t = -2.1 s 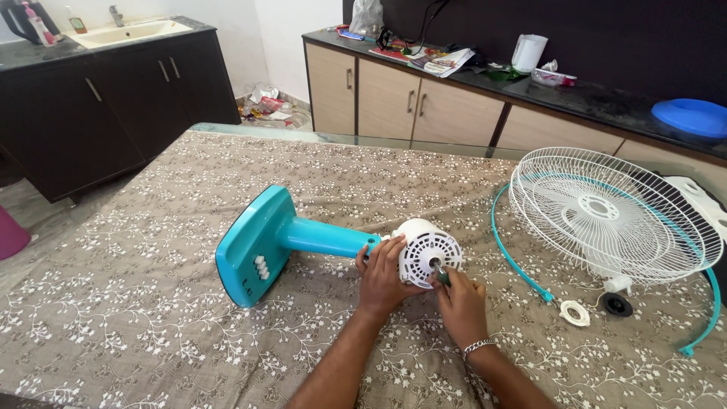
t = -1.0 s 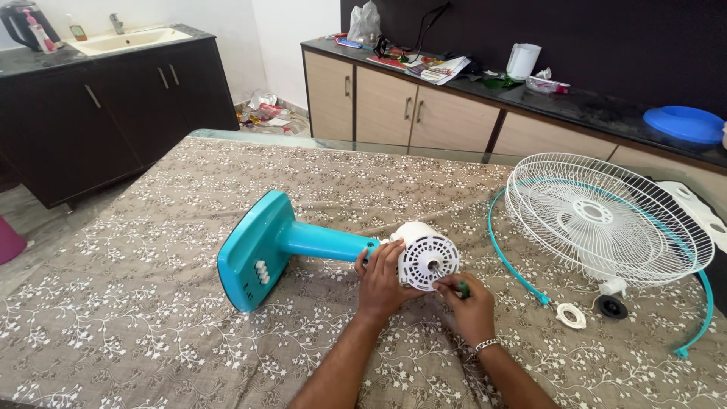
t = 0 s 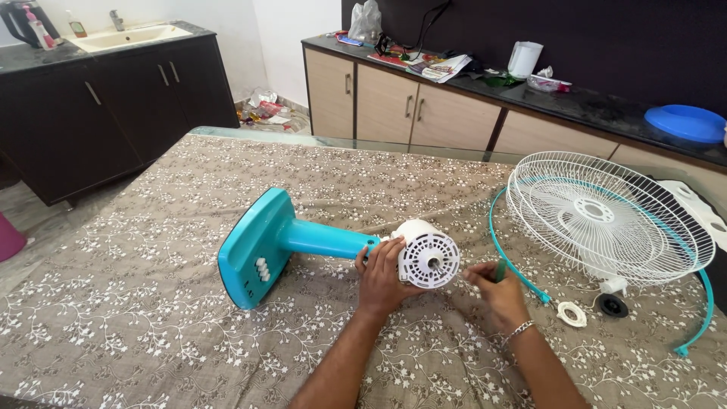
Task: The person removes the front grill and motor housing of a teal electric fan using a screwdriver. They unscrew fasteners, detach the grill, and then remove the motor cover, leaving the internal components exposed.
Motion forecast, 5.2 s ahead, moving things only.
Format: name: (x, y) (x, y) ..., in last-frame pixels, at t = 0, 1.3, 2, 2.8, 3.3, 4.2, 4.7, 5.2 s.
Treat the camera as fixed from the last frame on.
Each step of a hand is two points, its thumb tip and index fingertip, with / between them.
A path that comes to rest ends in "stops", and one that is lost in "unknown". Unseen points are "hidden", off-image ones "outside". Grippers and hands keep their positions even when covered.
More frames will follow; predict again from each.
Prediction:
green-handled screwdriver: (498, 272) (518, 271) (499, 266) (456, 259) (442, 262) stops
left hand: (441, 288)/(406, 232) (437, 293)/(420, 234) (438, 296)/(415, 238) (432, 302)/(416, 239) stops
right hand: (467, 276)/(472, 273) (524, 255)/(509, 265) (491, 264)/(483, 258) (437, 259)/(446, 253) (431, 266)/(441, 254) (438, 284)/(441, 275) (440, 285)/(442, 277) (442, 283)/(447, 274)

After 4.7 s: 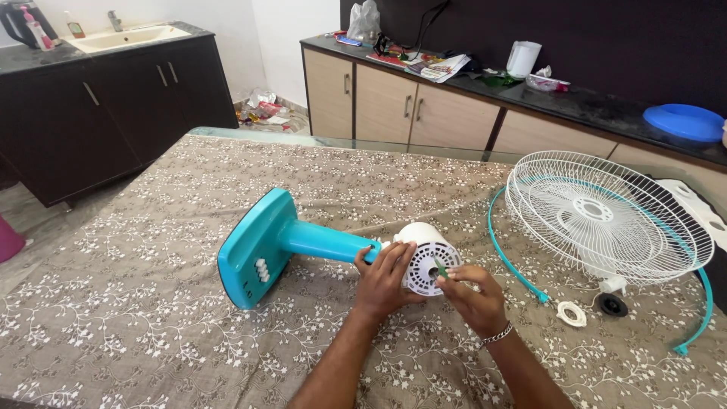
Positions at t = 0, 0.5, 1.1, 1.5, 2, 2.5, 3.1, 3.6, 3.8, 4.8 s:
right hand: (440, 286)/(442, 278) (442, 283)/(448, 275) (444, 278)/(446, 270) (442, 275)/(449, 263) (445, 274)/(451, 260) (444, 277)/(447, 264) (438, 275)/(435, 266) (436, 277)/(434, 268) (443, 271)/(442, 258) (444, 272)/(440, 264)

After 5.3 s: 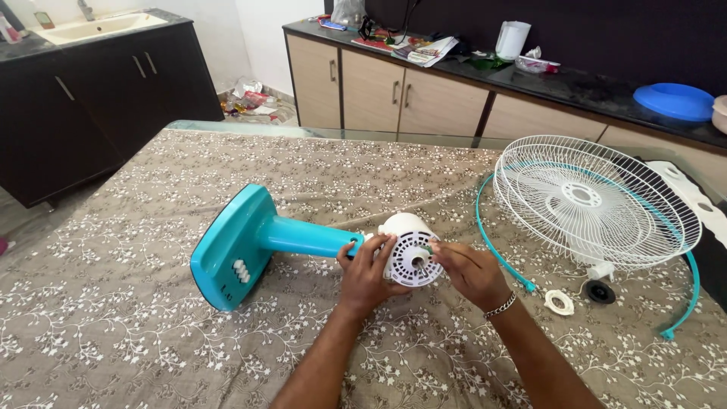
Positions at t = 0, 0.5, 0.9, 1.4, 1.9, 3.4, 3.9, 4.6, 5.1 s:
right hand: (436, 260)/(437, 250) (424, 275)/(427, 262) (429, 266)/(427, 257) (428, 268)/(423, 260) (424, 277)/(433, 266) (429, 268)/(433, 253) (428, 268)/(431, 252) (428, 264)/(432, 254) (425, 273)/(423, 266)

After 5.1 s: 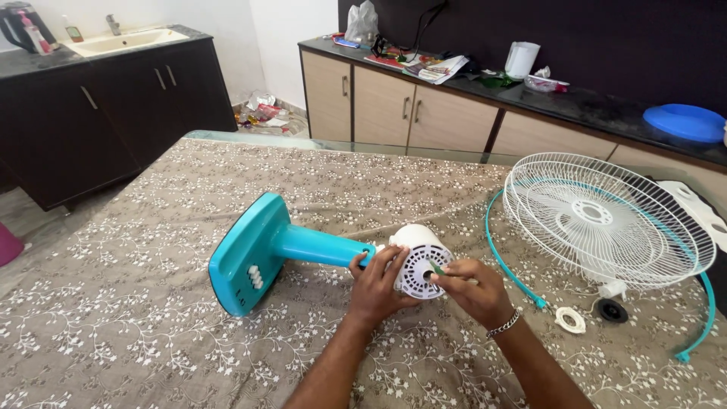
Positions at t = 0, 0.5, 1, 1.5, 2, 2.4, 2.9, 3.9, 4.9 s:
green-handled screwdriver: (437, 269) (439, 269) (439, 272) (445, 268) (474, 256) (471, 256) (458, 256) (440, 249) (441, 245)
left hand: (431, 301)/(411, 242) (429, 300)/(412, 241) (424, 296)/(411, 240) (424, 297)/(403, 238) (422, 301)/(412, 225) (418, 305)/(420, 229) (423, 307)/(421, 231) (418, 306)/(426, 243) (421, 304)/(424, 242)
right hand: (436, 286)/(435, 279) (438, 284)/(439, 275) (438, 287)/(433, 276) (442, 275)/(446, 259) (478, 259)/(479, 243) (478, 259)/(480, 243) (458, 260)/(465, 249) (436, 261)/(435, 243) (432, 264)/(427, 243)

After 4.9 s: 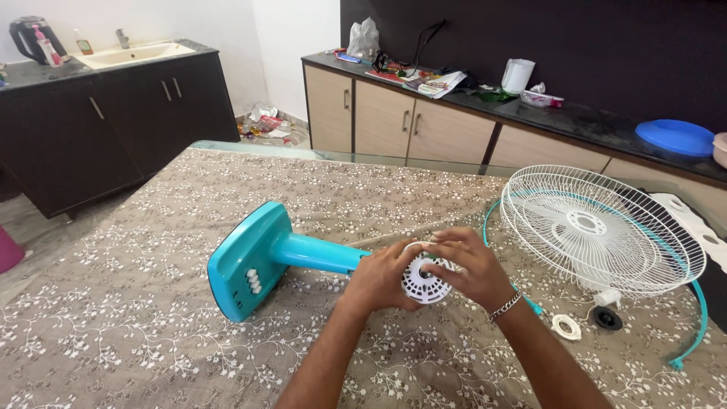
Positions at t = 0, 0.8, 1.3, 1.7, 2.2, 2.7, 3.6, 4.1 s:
right hand: (430, 266)/(425, 245) (439, 262)/(434, 244) (429, 258)/(419, 236) (429, 253)/(425, 225) (427, 259)/(418, 241) (422, 275)/(410, 260) (434, 254)/(439, 226) (438, 257)/(441, 230)

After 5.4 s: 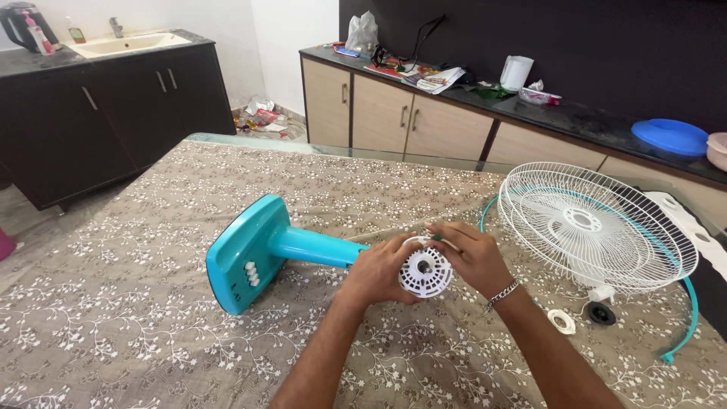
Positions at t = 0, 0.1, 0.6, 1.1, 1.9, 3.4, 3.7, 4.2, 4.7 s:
green-handled screwdriver: (435, 237) (433, 239) (438, 239) (432, 243) (437, 246) (460, 274) (465, 241) (444, 233) (438, 225)
left hand: (417, 302)/(420, 244) (417, 302)/(419, 244) (417, 302)/(421, 245) (417, 300)/(419, 239) (421, 302)/(415, 231) (411, 294)/(424, 256) (419, 265)/(418, 252) stops
right hand: (434, 248)/(429, 226) (432, 249)/(425, 228) (438, 250)/(431, 232) (427, 252)/(420, 234) (430, 254)/(434, 234) (460, 250)/(450, 247) (475, 219)/(469, 216) (448, 216)/(445, 206) (429, 220)/(430, 213)

